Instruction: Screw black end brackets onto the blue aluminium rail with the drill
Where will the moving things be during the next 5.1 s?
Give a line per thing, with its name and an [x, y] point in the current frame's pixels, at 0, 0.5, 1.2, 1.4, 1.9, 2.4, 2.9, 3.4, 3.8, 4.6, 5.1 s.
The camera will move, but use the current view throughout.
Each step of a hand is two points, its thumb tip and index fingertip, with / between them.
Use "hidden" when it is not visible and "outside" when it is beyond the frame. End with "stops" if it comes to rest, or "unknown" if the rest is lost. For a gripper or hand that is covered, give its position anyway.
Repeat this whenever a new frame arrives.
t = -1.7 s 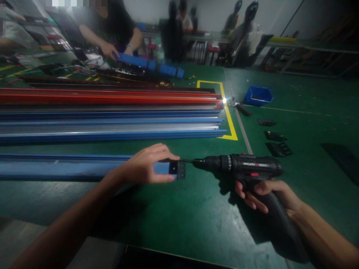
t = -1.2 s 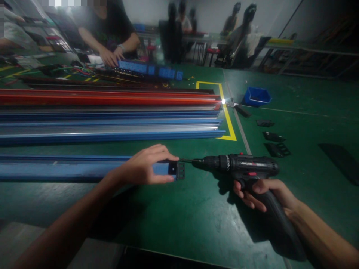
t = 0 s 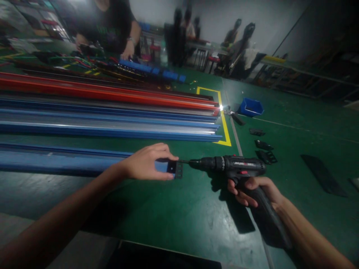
black cordless drill: [240, 170] [239, 160] [236, 154] [236, 157] [236, 156] [235, 156] [235, 156] [235, 156] [235, 156] [236, 156] [238, 159]
blue aluminium rail with black end bracket: [90, 163] [64, 161] [95, 151] [90, 151] [94, 151] [92, 152] [96, 152] [95, 151] [96, 151] [92, 152] [98, 151]
left hand: [171, 177]/[177, 160] [171, 175]/[177, 158] [173, 165]/[178, 151] stops
right hand: [248, 185]/[233, 185] [243, 173]/[230, 176] [238, 168]/[226, 171] [237, 166]/[227, 171] [234, 166]/[227, 172] [234, 166]/[226, 172] [234, 166]/[227, 172] [234, 167]/[227, 173] [234, 166]/[227, 173] [236, 165]/[226, 172] [240, 171]/[225, 173]

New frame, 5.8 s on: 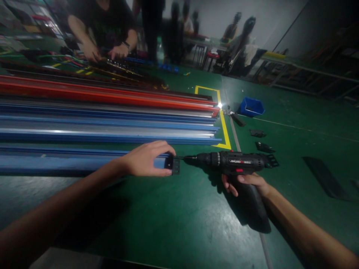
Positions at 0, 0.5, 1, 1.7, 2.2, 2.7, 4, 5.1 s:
blue aluminium rail with black end bracket: [87, 163] [86, 163] [81, 163] [84, 164] [87, 164] [93, 164] [97, 163] [100, 162]

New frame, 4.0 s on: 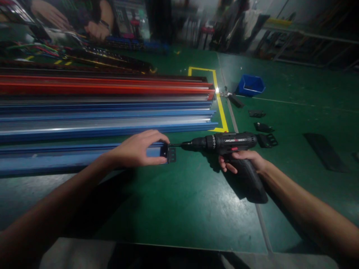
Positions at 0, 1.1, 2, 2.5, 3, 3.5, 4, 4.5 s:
left hand: [165, 160]/[167, 145] [164, 159]/[168, 145] [164, 160]/[168, 145] [164, 160]/[168, 145] [164, 152]/[166, 144] [165, 155]/[167, 144] stops

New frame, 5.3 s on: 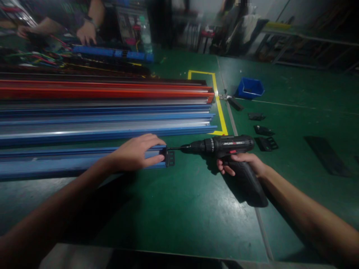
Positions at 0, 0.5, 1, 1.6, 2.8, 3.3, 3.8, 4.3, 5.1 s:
blue aluminium rail with black end bracket: [84, 162] [85, 161] [84, 162] [85, 162] [88, 161] [88, 162] [93, 160] [97, 158] [88, 161]
right hand: [233, 156]/[219, 164] [232, 156]/[221, 165] [232, 156]/[220, 164] [231, 154]/[220, 162] [231, 151]/[220, 160] [231, 150]/[220, 160] [231, 149]/[220, 158] stops

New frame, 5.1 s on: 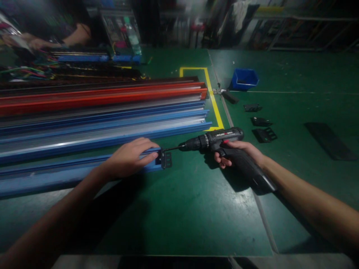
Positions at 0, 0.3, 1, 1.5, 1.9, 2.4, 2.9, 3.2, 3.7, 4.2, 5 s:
black cordless drill: [224, 140] [224, 140] [224, 140] [225, 139] [225, 140] [225, 140] [225, 140] [226, 140] [225, 137] [228, 139] [233, 141]
blue aluminium rail with black end bracket: [82, 171] [82, 172] [95, 167] [87, 168] [82, 170] [81, 171] [82, 171] [82, 170] [84, 168] [77, 169] [76, 170]
right hand: [226, 143]/[218, 154] [227, 143]/[218, 153] [226, 142]/[219, 152] [226, 143]/[218, 153] [227, 144]/[217, 155] [227, 144]/[218, 154] [227, 144]/[217, 154] [227, 143]/[218, 154] [227, 146]/[217, 152] [232, 153]/[219, 155] [240, 156]/[223, 158]

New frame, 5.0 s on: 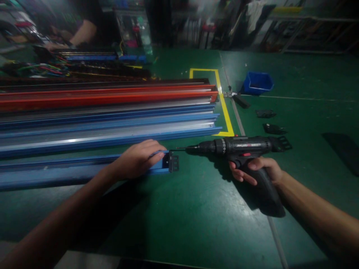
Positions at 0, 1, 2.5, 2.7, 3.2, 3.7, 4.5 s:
black cordless drill: [246, 149] [240, 151] [237, 152] stops
blue aluminium rail with black end bracket: [86, 170] [85, 170] [84, 173] [79, 173] [71, 176] [77, 175] [72, 175]
right hand: [252, 166]/[234, 167] [247, 167]/[229, 168] [236, 162]/[229, 169] [237, 161]/[228, 168] [237, 158]/[226, 167] stops

